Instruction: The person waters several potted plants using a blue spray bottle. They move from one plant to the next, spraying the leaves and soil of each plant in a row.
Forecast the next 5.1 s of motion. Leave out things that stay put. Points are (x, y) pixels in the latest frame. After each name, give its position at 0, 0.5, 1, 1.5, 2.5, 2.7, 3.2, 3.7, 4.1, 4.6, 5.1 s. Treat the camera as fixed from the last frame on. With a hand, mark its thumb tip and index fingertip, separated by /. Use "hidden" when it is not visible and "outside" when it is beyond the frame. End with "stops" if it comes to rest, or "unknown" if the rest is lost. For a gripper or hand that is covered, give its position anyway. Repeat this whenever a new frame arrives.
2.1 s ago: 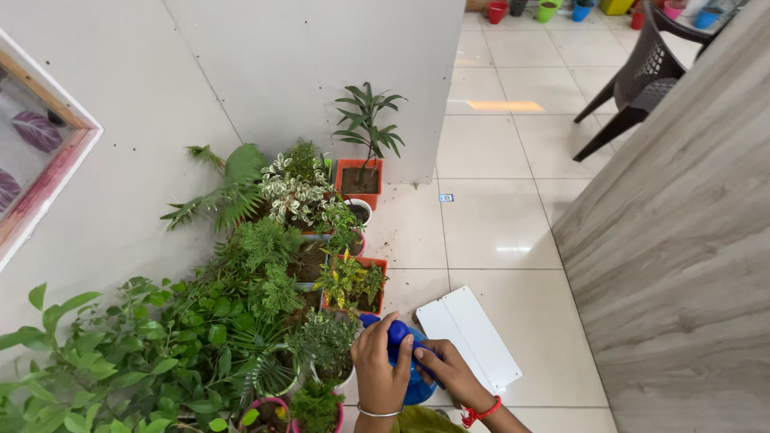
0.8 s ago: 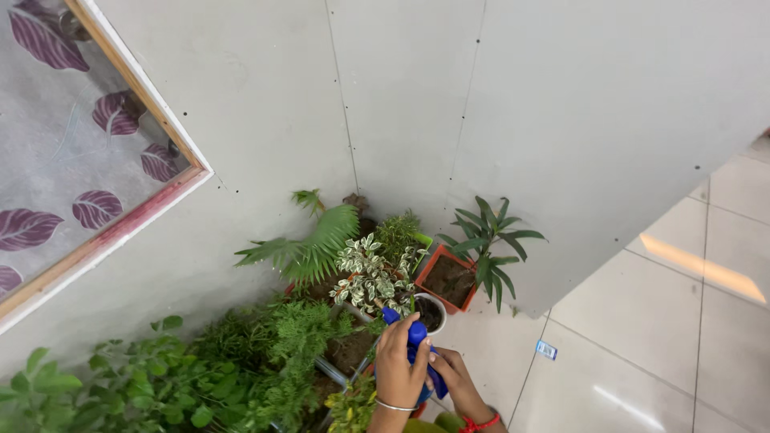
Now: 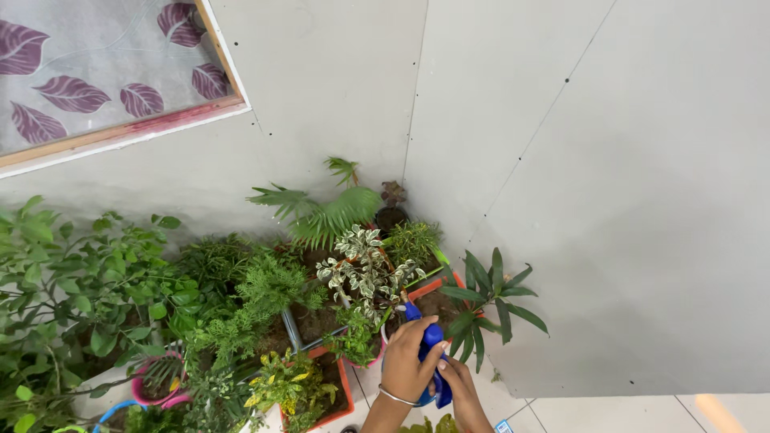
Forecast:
blue pump spray bottle: (432, 361) (410, 325) (433, 348) (429, 354) (423, 389) (422, 385) (409, 372) (407, 371) (413, 374) (415, 376) (406, 372)
left hand: (445, 344)/(434, 318) (416, 305)/(410, 285) (439, 332)/(437, 315) (444, 332)/(442, 315) (412, 366)/(409, 359) (410, 349)/(410, 346) (400, 334)/(398, 328) (395, 336)/(396, 337) (407, 351)/(401, 346) (399, 349)/(393, 345) (395, 350)/(388, 342)
right hand: (441, 361)/(428, 364) (412, 344)/(419, 331) (442, 347)/(438, 344) (451, 332)/(445, 344) (427, 355)/(426, 370) (423, 351)/(423, 363) (412, 341)/(412, 350) (399, 339)/(400, 347) (411, 344)/(407, 347) (407, 349)/(405, 352) (401, 345)/(402, 353)

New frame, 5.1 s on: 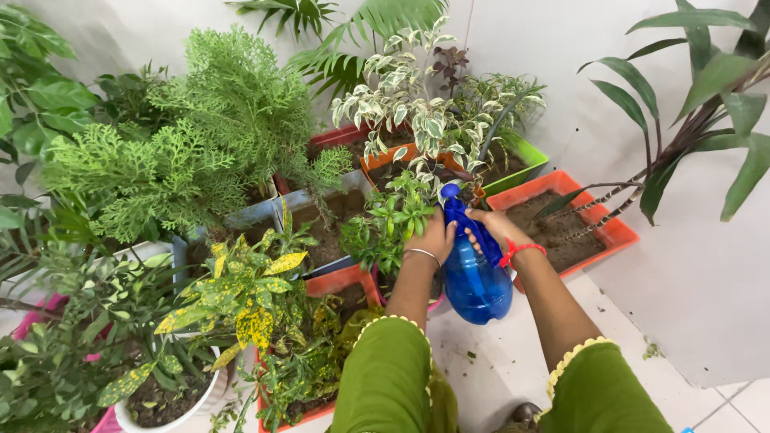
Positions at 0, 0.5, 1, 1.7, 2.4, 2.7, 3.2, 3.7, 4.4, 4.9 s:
left hand: (453, 221)/(439, 213) (452, 209)/(444, 196) (446, 204)/(441, 195) (454, 204)/(453, 203) (439, 208)/(443, 204) (438, 206)/(442, 201) (432, 203)/(433, 201) (427, 202)/(425, 198) (425, 201)/(424, 197) (421, 194)/(428, 196)

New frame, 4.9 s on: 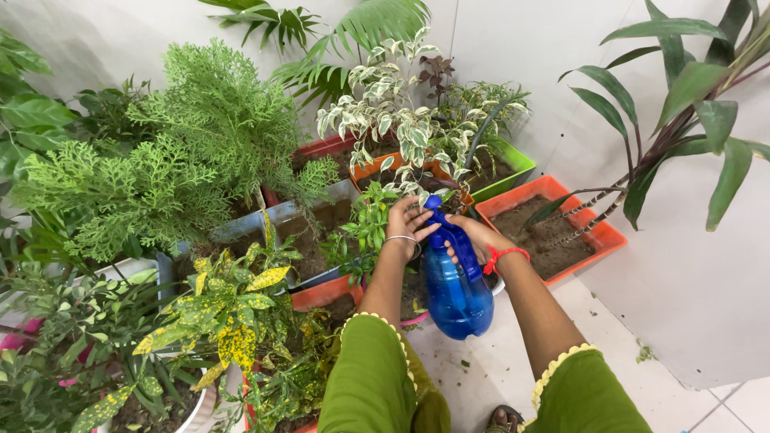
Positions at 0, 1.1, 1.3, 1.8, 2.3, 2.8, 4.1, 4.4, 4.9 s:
blue pump spray bottle: (455, 278) (487, 295) (499, 290) (550, 255) (479, 230) (406, 341) (366, 426) (374, 430) outside
left hand: (410, 197)/(418, 199) (414, 211)/(441, 202) (444, 198)/(469, 192) (507, 167)/(510, 168) (478, 148)/(467, 148) (368, 263)/(356, 267) (295, 389)/(276, 383) (312, 397)/(290, 396) (320, 424)/(297, 422)
right hand: (446, 216)/(445, 237) (484, 228)/(478, 251) (512, 225)/(500, 245) (551, 192)/(542, 215) (487, 183)/(480, 206) (381, 269)/(385, 295) (315, 357)/(315, 374) (324, 376)/(335, 399) (336, 395)/(340, 409)

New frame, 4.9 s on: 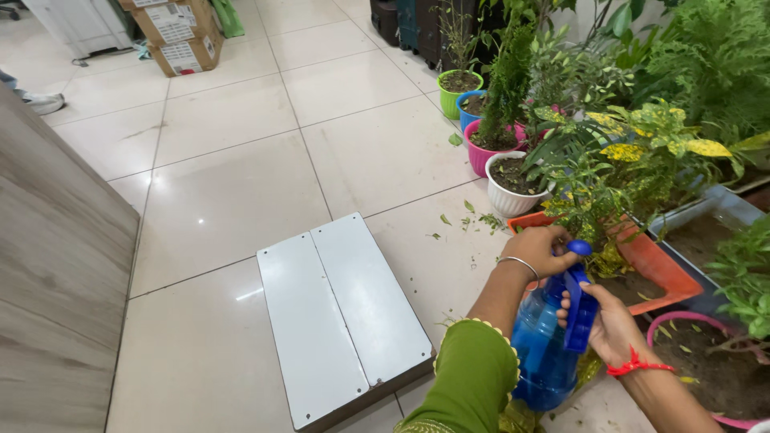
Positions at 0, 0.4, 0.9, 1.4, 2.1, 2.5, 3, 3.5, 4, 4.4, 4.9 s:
blue pump spray bottle: (553, 334) (546, 335) (545, 347) (547, 347) (544, 342) (544, 342) (545, 333) (548, 340) (544, 339) (543, 347) (551, 340)
left hand: (576, 259)/(566, 245) (584, 258)/(558, 250) (541, 246)/(537, 244) (556, 260)/(546, 261) (557, 265)/(545, 267) (570, 276)/(547, 281) (575, 270)/(555, 268) (592, 283)/(572, 264) (625, 238)/(611, 215) (634, 224)/(624, 201) (600, 284)/(589, 262)
right hand: (588, 283)/(570, 292) (585, 279)/(562, 292) (586, 303)/(567, 312) (587, 292)/(565, 301) (585, 289)/(561, 303) (583, 293)/(564, 308) (583, 289)/(561, 297) (576, 297)/(560, 302) (572, 302)/(553, 314) (567, 309)/(550, 320) (585, 292)/(564, 296)

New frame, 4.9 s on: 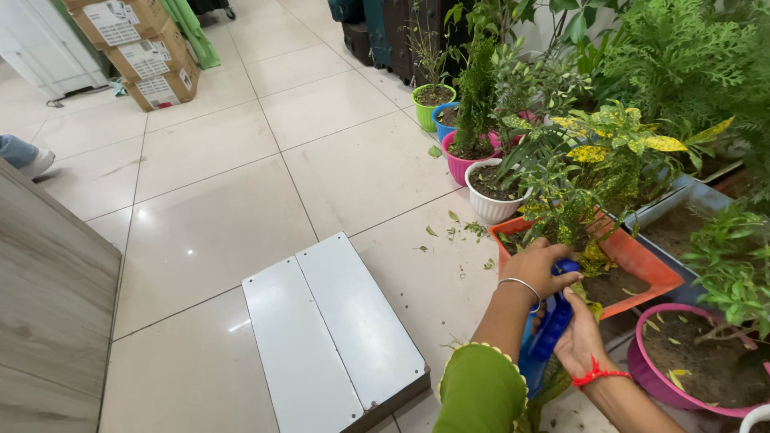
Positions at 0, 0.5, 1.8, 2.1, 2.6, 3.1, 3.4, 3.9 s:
blue pump spray bottle: (541, 343) (533, 339) (533, 351) (532, 349) (565, 386) (606, 383) (657, 385) (641, 364)
left hand: (581, 281)/(569, 261) (604, 224)/(590, 206) (536, 233)/(532, 246) (540, 237)/(536, 250) (538, 240)/(532, 253) (559, 253)/(550, 260) (563, 262)/(556, 269) (577, 325)/(578, 316)
right hand: (569, 291)/(550, 297) (556, 303)/(540, 315) (566, 301)/(546, 316) (559, 303)/(543, 315) (586, 326)/(572, 342) (641, 313)/(626, 330) (698, 295)/(681, 326) (665, 284)/(654, 314)

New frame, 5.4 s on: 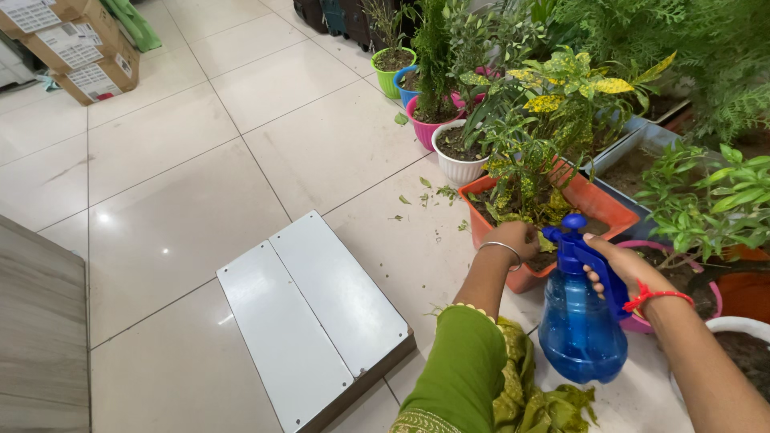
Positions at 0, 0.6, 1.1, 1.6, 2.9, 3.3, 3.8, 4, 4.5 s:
blue pump spray bottle: (581, 310) (587, 308) (595, 310) (591, 312) (588, 313) (595, 313) stops
left hand: (535, 247)/(533, 243) (530, 248)/(531, 246) (527, 252)/(530, 249) (528, 254)/(530, 249) (520, 253)/(524, 248) (521, 252)/(524, 247) (537, 248)/(530, 248) (544, 248)/(532, 249) (547, 246)/(533, 245)
right hand: (586, 237)/(588, 269) (593, 239)/(593, 270) (591, 247)/(592, 271) (590, 249)/(591, 275) (594, 243)/(593, 275) (590, 251)/(590, 273) (593, 249)/(593, 278) (591, 252)/(592, 276) (599, 246)/(597, 276)

